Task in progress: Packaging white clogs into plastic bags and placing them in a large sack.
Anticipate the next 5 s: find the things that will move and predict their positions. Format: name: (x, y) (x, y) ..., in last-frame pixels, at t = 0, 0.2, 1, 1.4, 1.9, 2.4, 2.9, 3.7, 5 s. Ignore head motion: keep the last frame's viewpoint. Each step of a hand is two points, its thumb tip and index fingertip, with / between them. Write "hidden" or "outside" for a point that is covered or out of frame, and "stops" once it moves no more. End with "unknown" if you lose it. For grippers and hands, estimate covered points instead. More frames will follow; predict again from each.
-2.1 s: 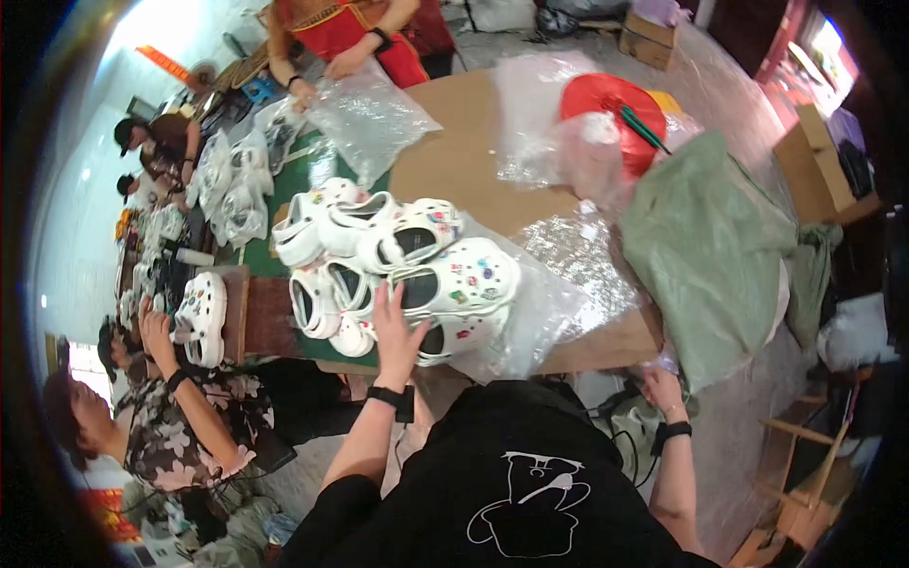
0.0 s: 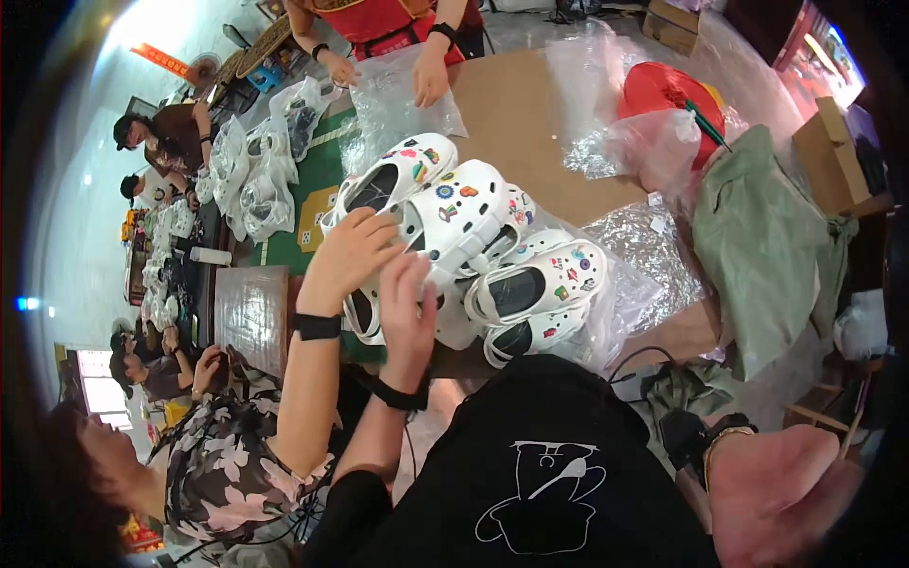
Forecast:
pair of white clogs with charms: (537, 331) (537, 331) (537, 331) (537, 331) (537, 331) (537, 331) (577, 287) (570, 158) (578, 164)
single white clog with colorful charms: (540, 281) (540, 281) (540, 281) (532, 279) (521, 254) (546, 172) (539, 180) stops
translucent plastic bag with printed label: (611, 305) (611, 305) (611, 305) (599, 305) (623, 296) (625, 299) (620, 304) (578, 310) (604, 301)
left hand: (424, 291)/(420, 266) (406, 241)/(392, 209) (435, 308)/(417, 297) (473, 293)/(464, 282) (461, 290)/(462, 289) (532, 204)/(529, 205) (560, 310)/(561, 285) (580, 153)/(567, 136) (512, 304)/(501, 290)

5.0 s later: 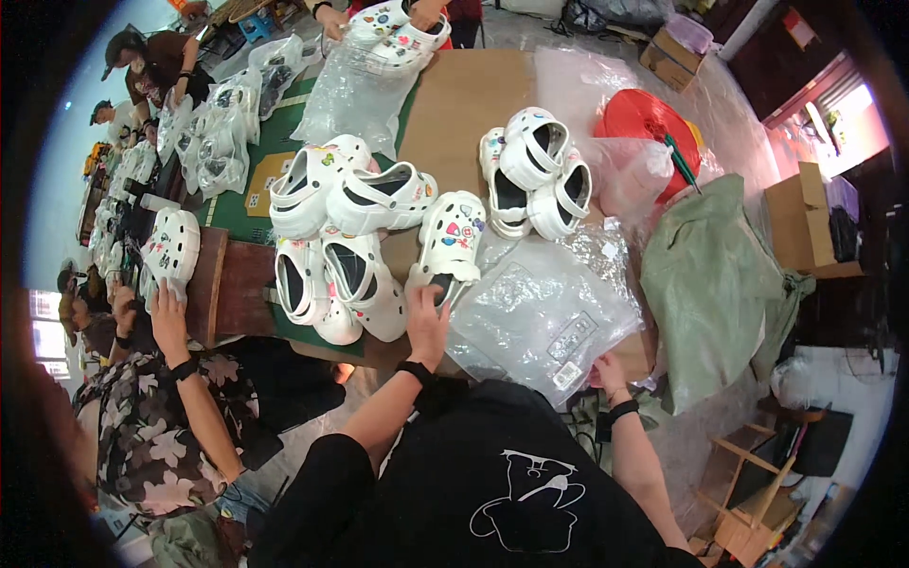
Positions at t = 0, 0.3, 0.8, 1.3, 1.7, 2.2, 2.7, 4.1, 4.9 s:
pair of white clogs with charms: (548, 173) (548, 173) (543, 170) (545, 172) (443, 252) (486, 324) (519, 340) (654, 390) (633, 377)
translucent plastic bag with printed label: (547, 315) (544, 316) (544, 316) (544, 316) (544, 316) (544, 316) (544, 316) (527, 302) (527, 289)
left hand: (450, 303)/(442, 287) (439, 274)/(435, 245) (426, 331)/(424, 313) (385, 343)/(387, 333) (392, 259)/(440, 250) (434, 336)/(469, 322) (472, 352)/(497, 341) (576, 371)/(571, 360) (578, 357)/(579, 349)
right hand: (594, 358)/(594, 360) (616, 360)/(614, 364) (562, 178)/(567, 171) (572, 170)/(576, 180) (484, 328)/(483, 298) (507, 378)/(501, 342) (541, 380)/(537, 360) (652, 408)/(652, 405) (619, 397)/(616, 391)

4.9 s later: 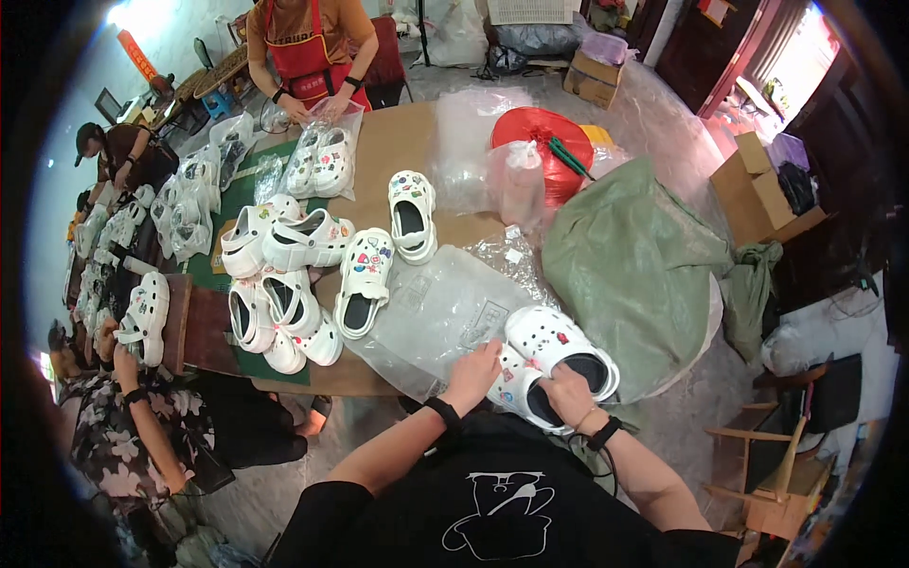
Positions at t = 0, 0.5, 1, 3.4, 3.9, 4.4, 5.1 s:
pair of white clogs with charms: (551, 366) (524, 346) (475, 282) hidden hidden (457, 307) (445, 296)
translucent plastic bag with printed label: (454, 312) (469, 302) (417, 231) (456, 159) (391, 188) (387, 255) (393, 225)
left hand: (496, 359)/(495, 351) (516, 356)/(524, 341) (494, 337)/(523, 313) (379, 290)/(379, 280) (369, 336)/(365, 331) (405, 374)/(397, 369) (426, 339)/(421, 324)
right hand: (548, 392)/(544, 387) (538, 365)/(535, 360) (509, 312)/(503, 306) unknown

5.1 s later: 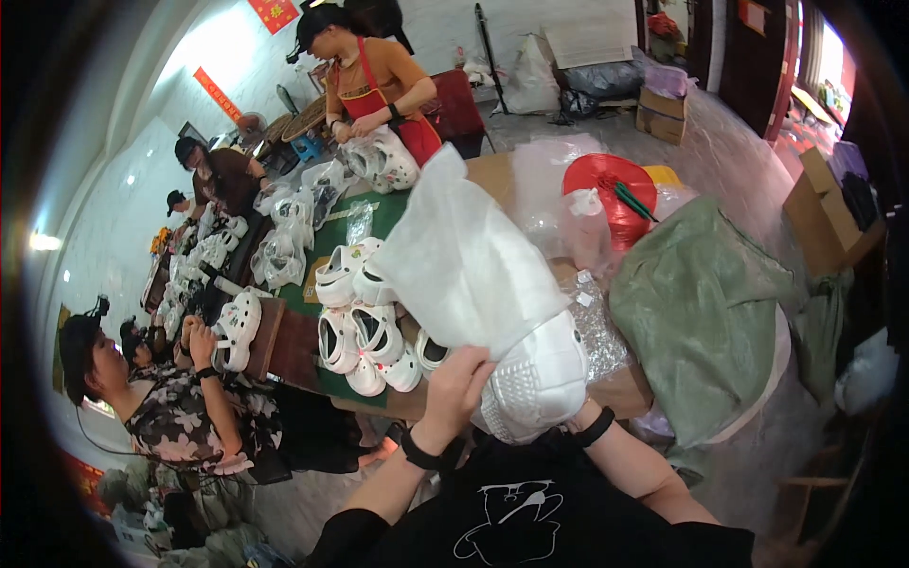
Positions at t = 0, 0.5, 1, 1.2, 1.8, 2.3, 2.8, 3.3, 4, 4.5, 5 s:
pair of white clogs with charms: (511, 334) (504, 340) (507, 357) (507, 362) (499, 383) (543, 332) (566, 348) (572, 344) (542, 337) (571, 330) (574, 340)
translucent plastic bag with printed label: (466, 270) (475, 282) (450, 314) (448, 317) (468, 349) (498, 294) (529, 312) (541, 303) (537, 311) (553, 299) (557, 303)
left hand: (487, 367)/(483, 354) (475, 366)/(461, 371) (499, 349)/(493, 338) (508, 361)/(509, 351) (519, 348)/(516, 346) (520, 355)/(520, 335) (556, 370)/(554, 345) (569, 363)/(575, 353) (535, 378)/(537, 369) (532, 439)/(538, 434) (538, 461)/(538, 461)
right hand: (545, 346)/(523, 339) (530, 348)/(528, 341) (508, 388)/(502, 377) (504, 398)/(500, 391) (474, 423)/(475, 417) (537, 351)/(529, 337) (566, 362)/(560, 348) (577, 361)/(575, 357) (580, 346)/(573, 346) (582, 341)/(579, 335) (544, 458)/(539, 450)

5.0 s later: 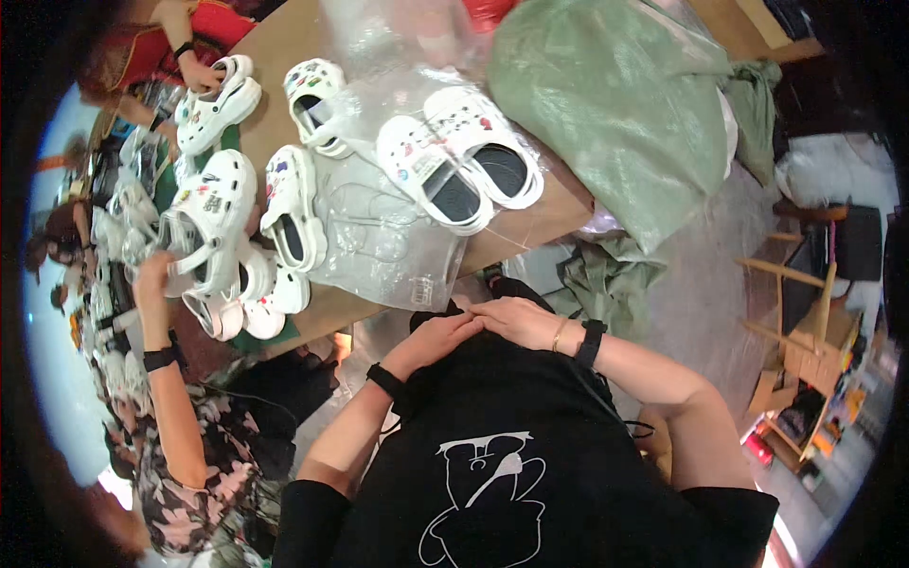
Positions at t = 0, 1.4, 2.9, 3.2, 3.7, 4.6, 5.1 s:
pair of white clogs with charms: (459, 156) (459, 156) (459, 156) (459, 156) (445, 161) (492, 102) (488, 105)
translucent plastic bag with printed label: (426, 125) (426, 125) (426, 125) (426, 127) (422, 123) (436, 53) (441, 38)
left hand: (478, 325)/(479, 320) (450, 349)/(451, 323) (541, 327)/(548, 293) (437, 220)/(423, 198) (420, 209)/(410, 197) (431, 201)/(421, 182) (405, 216)/(393, 207)
right hand: (483, 321)/(473, 310) (510, 328)/(497, 306) (609, 345)/(596, 323) (532, 211)/(527, 200) (464, 176)/(485, 175) (544, 121)/(504, 117) (537, 126)/(499, 121)

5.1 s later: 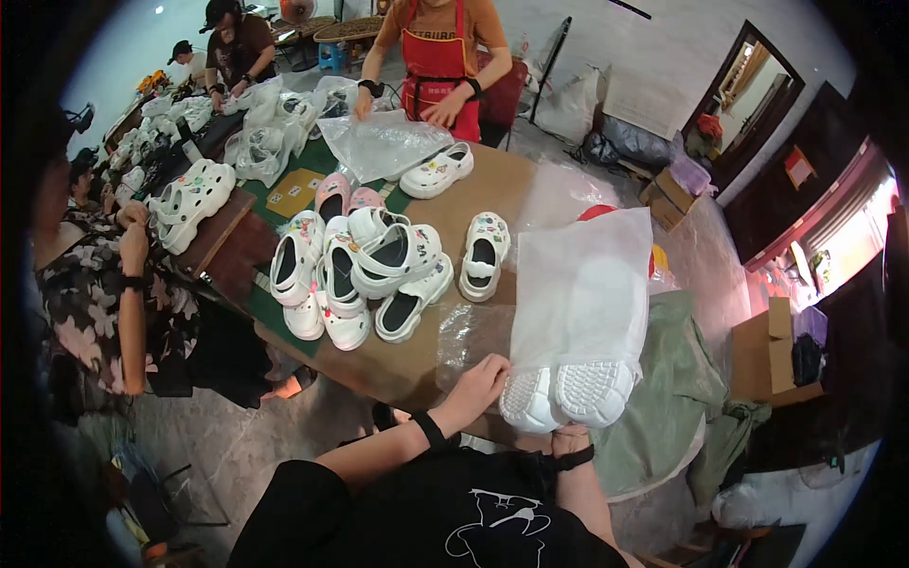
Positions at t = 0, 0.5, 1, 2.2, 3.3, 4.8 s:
pair of white clogs with charms: (575, 352) (547, 352) (533, 339) (459, 365) (436, 346) (482, 341)
translucent plastic bag with printed label: (582, 291) (541, 291) (533, 283) (415, 331) (402, 311) (469, 337)
left hand: (507, 377)/(507, 367) (533, 386)/(528, 358) (512, 378)/(518, 366) (520, 384)/(528, 367) (511, 367)/(514, 361) (428, 320)/(422, 319)
right hand: (593, 384)/(577, 366) (570, 368)/(548, 354) (554, 364)/(543, 351) (448, 400)/(445, 375) (414, 392)/(405, 373) (549, 366)/(551, 365)

